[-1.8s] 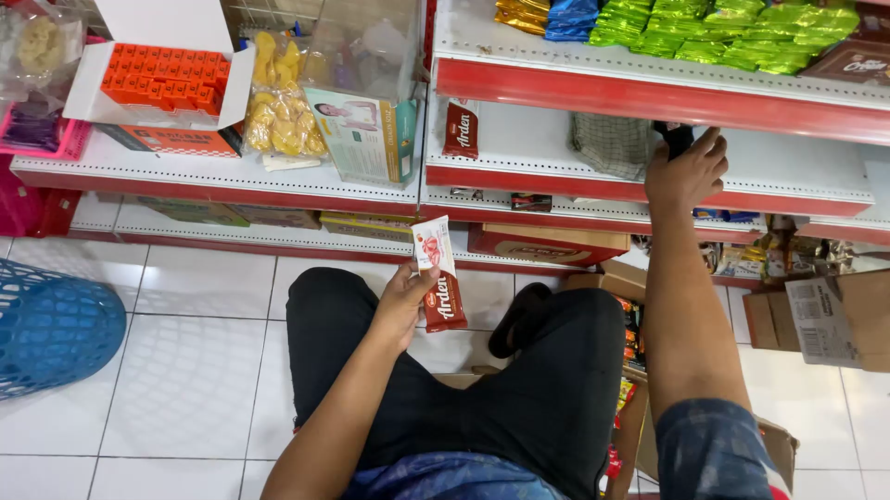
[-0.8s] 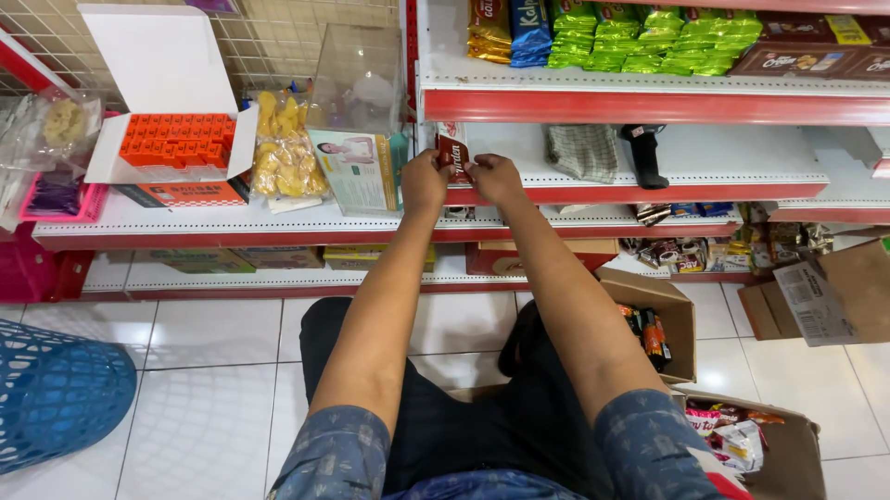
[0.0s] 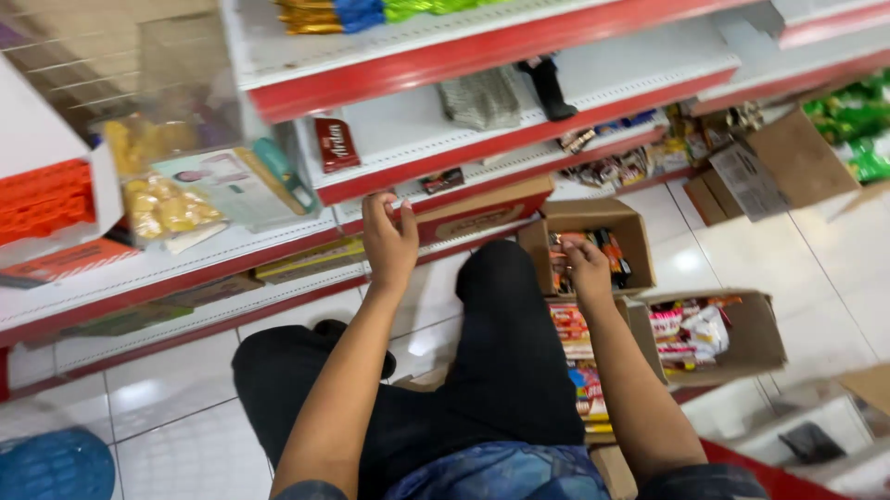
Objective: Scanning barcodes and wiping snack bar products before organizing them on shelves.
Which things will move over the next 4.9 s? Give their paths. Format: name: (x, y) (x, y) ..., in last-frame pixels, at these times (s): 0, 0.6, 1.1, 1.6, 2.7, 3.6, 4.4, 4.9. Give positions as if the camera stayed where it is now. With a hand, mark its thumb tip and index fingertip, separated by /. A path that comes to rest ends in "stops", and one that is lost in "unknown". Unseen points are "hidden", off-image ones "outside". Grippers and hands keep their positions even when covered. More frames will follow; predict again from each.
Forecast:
red and white Arden snack bar: hidden hidden hidden hidden (563, 403) (415, 322) (395, 329) (424, 349)
grey checked cloth: (480, 100) (480, 100) (480, 100) (480, 100) (480, 100) (480, 100) (384, 334) (377, 304)
left hand: (407, 202)/(393, 198) (584, 381)/(577, 366) (590, 339)/(575, 333) (596, 341)/(580, 332) (592, 339)/(575, 329) (418, 325)/(421, 307) (349, 311)/(390, 295) (389, 298)/(413, 276)
right hand: (567, 243)/(561, 240) (559, 438)/(558, 424) (564, 405)/(571, 408) (552, 410)/(559, 420) (560, 396)/(556, 396) (471, 150)/(472, 116) (421, 364)/(385, 339) (406, 332)/(378, 292)

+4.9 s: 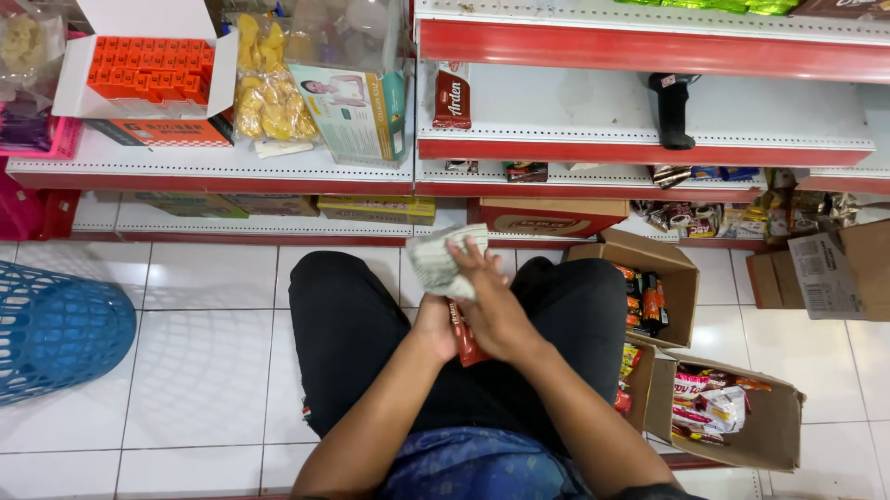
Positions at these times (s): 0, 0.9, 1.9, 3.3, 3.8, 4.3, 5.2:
red and white Arden snack bar: (463, 322) (430, 292) (404, 256) (430, 247) (479, 126) (468, 67) (471, 96)
grey checked cloth: (445, 260) (601, 96) stops
black handheld barcode scanner: (673, 108) (673, 87) (486, 270) (673, 99) stops
left hand: (448, 259)/(477, 247) (418, 254)/(440, 247) (398, 225)/(426, 232) (421, 237)/(422, 229) (450, 176)/(449, 165) (437, 193)/(444, 189) (544, 228)/(545, 223)
right hand: (460, 300)/(450, 248) (663, 92)/(708, 59) (499, 290)/(498, 269) (551, 171)/(549, 168) (489, 165)/(494, 155) (481, 75)/(495, 73) (637, 282)/(644, 273)

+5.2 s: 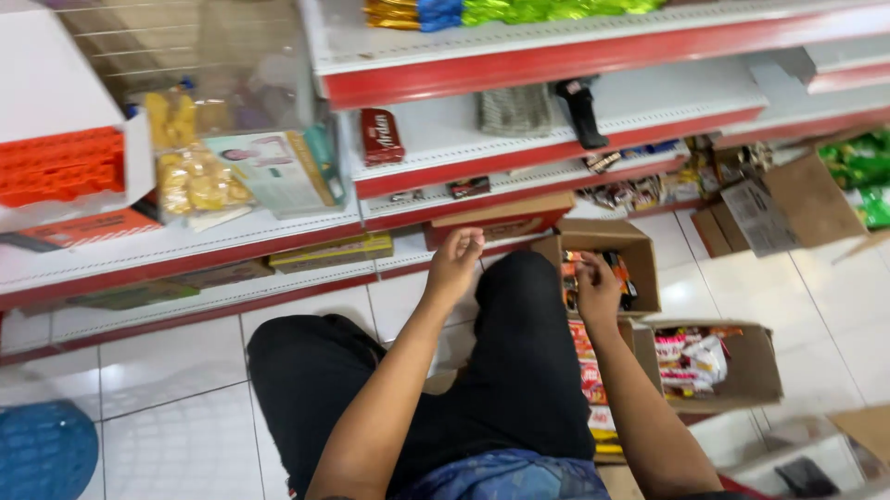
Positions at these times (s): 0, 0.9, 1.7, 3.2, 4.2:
red and white Arden snack bar: hidden (572, 416) (564, 414) (415, 320) (426, 346)
grey checked cloth: (516, 111) (516, 111) hidden (460, 195) (412, 297)
left hand: (480, 239)/(481, 233) (629, 372)/(617, 358) (619, 372)/(603, 360) (386, 306)/(419, 295) (399, 287)/(429, 267)
right hand: (579, 265)/(583, 254) (546, 427)/(547, 421) (552, 407)/(548, 406) (486, 223)/(470, 185) (428, 337)/(405, 296)

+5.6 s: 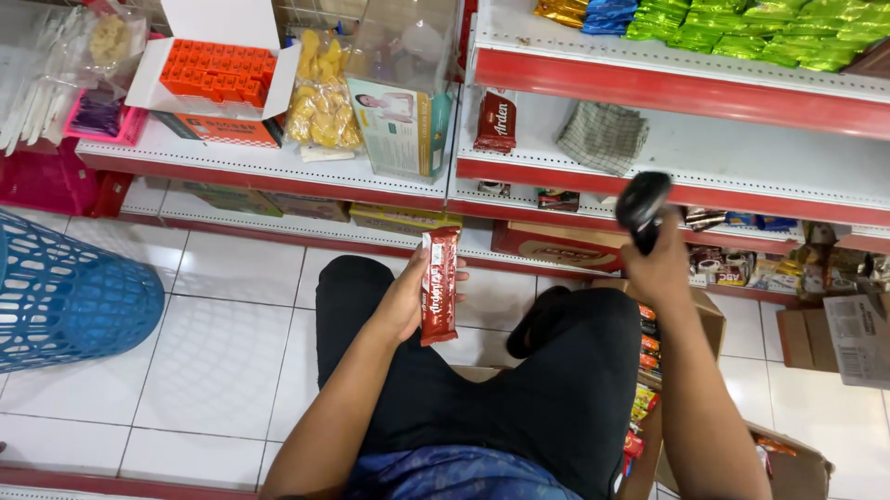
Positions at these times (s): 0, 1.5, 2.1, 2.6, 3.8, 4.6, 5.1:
red and white Arden snack bar: (439, 285) (467, 299) (524, 169) (515, 104) (516, 136) stops
red and white Arden snack bar: hidden hidden hidden hidden hidden (594, 479) (573, 470)
black handheld barcode scanner: (644, 212) (697, 122) (703, 177) stops
left hand: (423, 249)/(449, 240) (455, 272)/(461, 257) (485, 188)/(488, 184) (486, 228)/(495, 229) (517, 253)/(518, 252) (670, 467)/(664, 445) (632, 460)/(623, 440)
right hand: (629, 245)/(657, 207) (693, 150)/(711, 136) (539, 206)/(535, 194) (528, 99)/(538, 101) (631, 225)/(629, 215) (584, 479)/(579, 481) (560, 461)/(560, 458)

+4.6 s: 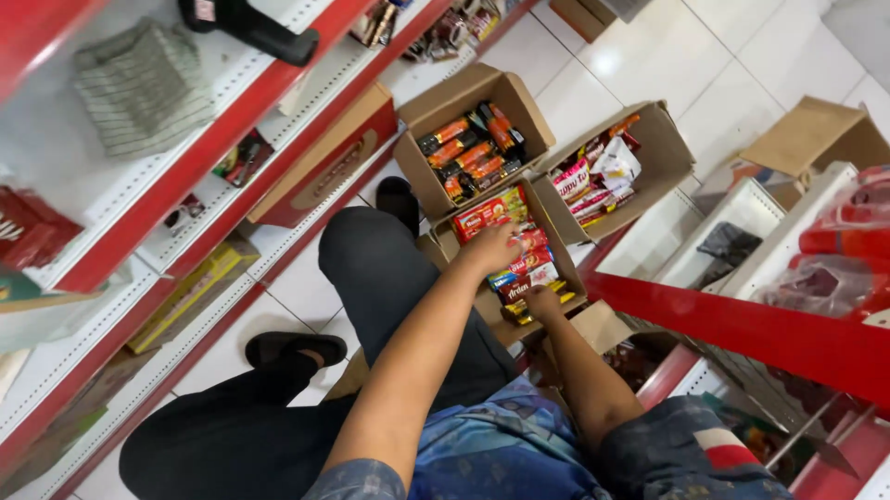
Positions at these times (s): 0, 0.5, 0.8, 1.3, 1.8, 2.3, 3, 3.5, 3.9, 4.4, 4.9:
red and white Arden snack bar: (527, 283) (517, 289) (518, 293) (514, 293) (517, 290) (511, 299) (363, 250) (251, 403) (289, 374) (229, 411) (220, 389)
grey checked cloth: (143, 89) (143, 89) (143, 89) (143, 89) (143, 89) (143, 89) (143, 89) (167, 124) (201, 382) (295, 367) (196, 498)
left hand: (524, 248)/(512, 233) (507, 268)/(493, 258) (507, 265)/(491, 255) (505, 265)/(490, 256) (505, 267)/(489, 258) (505, 265)/(491, 252) (364, 241)/(368, 218) (206, 411)/(247, 368) (239, 376)/(266, 345) (215, 412)/(186, 390) (177, 402)/(201, 345)
right hand: (521, 292)/(521, 296) (503, 295)/(503, 292) (501, 286)/(498, 291) (502, 291)/(498, 296) (506, 286)/(505, 291) (510, 295)/(506, 298) (396, 216)/(399, 219) (200, 195)/(122, 119) (239, 387)/(152, 394) (308, 354)/(297, 345) (274, 458)/(225, 456)

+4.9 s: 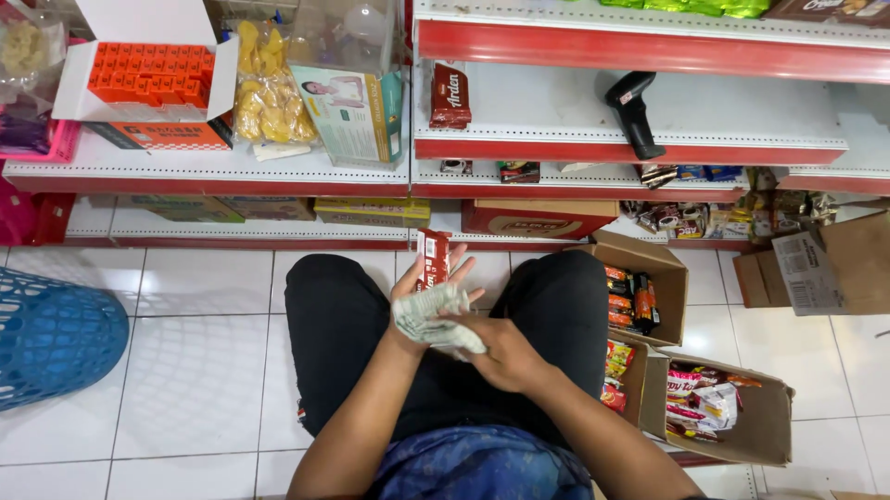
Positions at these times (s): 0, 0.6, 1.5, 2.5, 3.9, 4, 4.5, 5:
red and white Arden snack bar: (434, 275) (445, 286) (413, 265) (417, 281) (484, 79) (483, 79) (468, 85) (460, 88)
grey checked cloth: (435, 318) (549, 95) stops
black handheld barcode scanner: (634, 111) (634, 111) (525, 231) (626, 107) (626, 99) stops
left hand: (417, 257)/(450, 241) (434, 261)/(453, 251) (398, 243)/(424, 240) (421, 256)/(423, 253) (449, 117)/(435, 110) (453, 117)/(435, 100) (457, 121)/(441, 97) (447, 113)/(438, 96)
right hand: (454, 346)/(436, 313) (528, 138)/(540, 104) (541, 260)/(537, 233) (620, 140)/(638, 126) (489, 79)/(496, 83) (489, 71)/(496, 74) (478, 78)/(488, 73) (466, 81)/(482, 82)

